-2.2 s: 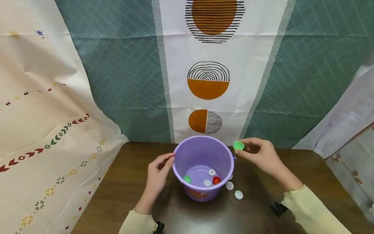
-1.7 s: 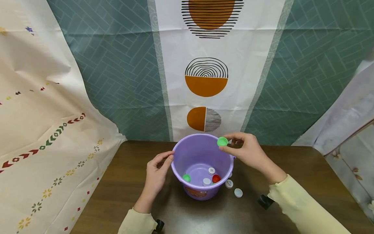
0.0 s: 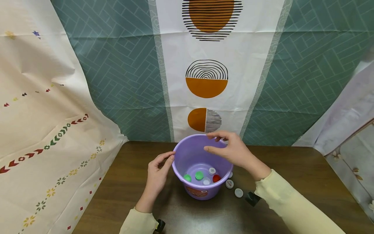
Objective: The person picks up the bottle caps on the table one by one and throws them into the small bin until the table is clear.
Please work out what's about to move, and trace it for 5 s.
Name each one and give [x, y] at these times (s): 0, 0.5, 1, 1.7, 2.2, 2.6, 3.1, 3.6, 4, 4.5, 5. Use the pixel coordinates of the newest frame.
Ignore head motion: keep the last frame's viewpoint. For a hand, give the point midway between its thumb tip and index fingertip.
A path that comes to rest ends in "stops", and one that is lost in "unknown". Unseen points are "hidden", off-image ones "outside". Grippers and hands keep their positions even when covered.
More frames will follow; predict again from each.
white bottle cap with green print: [238, 192] [238, 192] [238, 192] [238, 192] [238, 192] [238, 192] [239, 192] [241, 189] [244, 181] [247, 168] [249, 156]
right hand: [205, 144] [221, 142] [241, 146] [239, 181] [238, 192] [237, 194] [237, 195] [240, 192] [242, 185] [246, 171] [246, 159]

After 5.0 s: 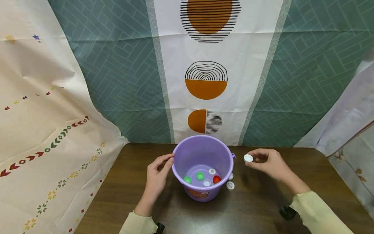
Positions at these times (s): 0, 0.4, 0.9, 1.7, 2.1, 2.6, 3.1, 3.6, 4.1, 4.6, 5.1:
white bottle cap with green print: [248, 158] [246, 150] [237, 145] [212, 142] [206, 143] [212, 171] stops
right hand: [246, 160] [244, 153] [234, 148] [210, 144] [203, 145] [201, 144] [203, 144] [211, 143] [234, 140] [241, 162] [233, 180]

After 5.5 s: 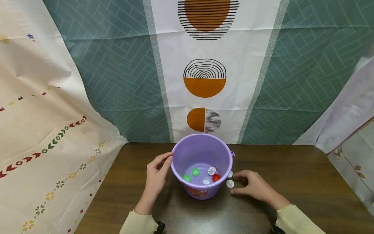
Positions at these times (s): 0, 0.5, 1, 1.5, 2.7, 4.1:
white bottle cap with red print: [230, 184] [230, 184] [230, 184] [232, 184] [243, 172] [243, 150]
right hand: [231, 184] [229, 187] [228, 187] [229, 187] [240, 176] [240, 153]

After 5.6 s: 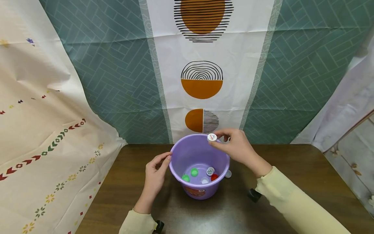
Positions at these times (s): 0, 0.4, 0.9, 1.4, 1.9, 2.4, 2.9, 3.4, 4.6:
white bottle cap with red print: [212, 137] [204, 137] [198, 137] [203, 168] stops
right hand: [209, 140] [202, 140] [197, 141] [199, 139] [205, 137] [225, 136] [236, 149] [227, 165] [225, 177]

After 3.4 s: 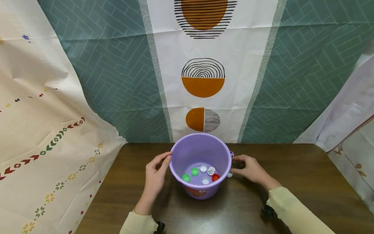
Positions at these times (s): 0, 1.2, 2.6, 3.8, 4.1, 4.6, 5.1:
white bottle cap: [230, 174] [229, 174] [245, 156] [230, 136] [220, 136] [204, 141] [199, 144]
right hand: [229, 165] [226, 177] [242, 158] [226, 138] [215, 138] [200, 144] [196, 146]

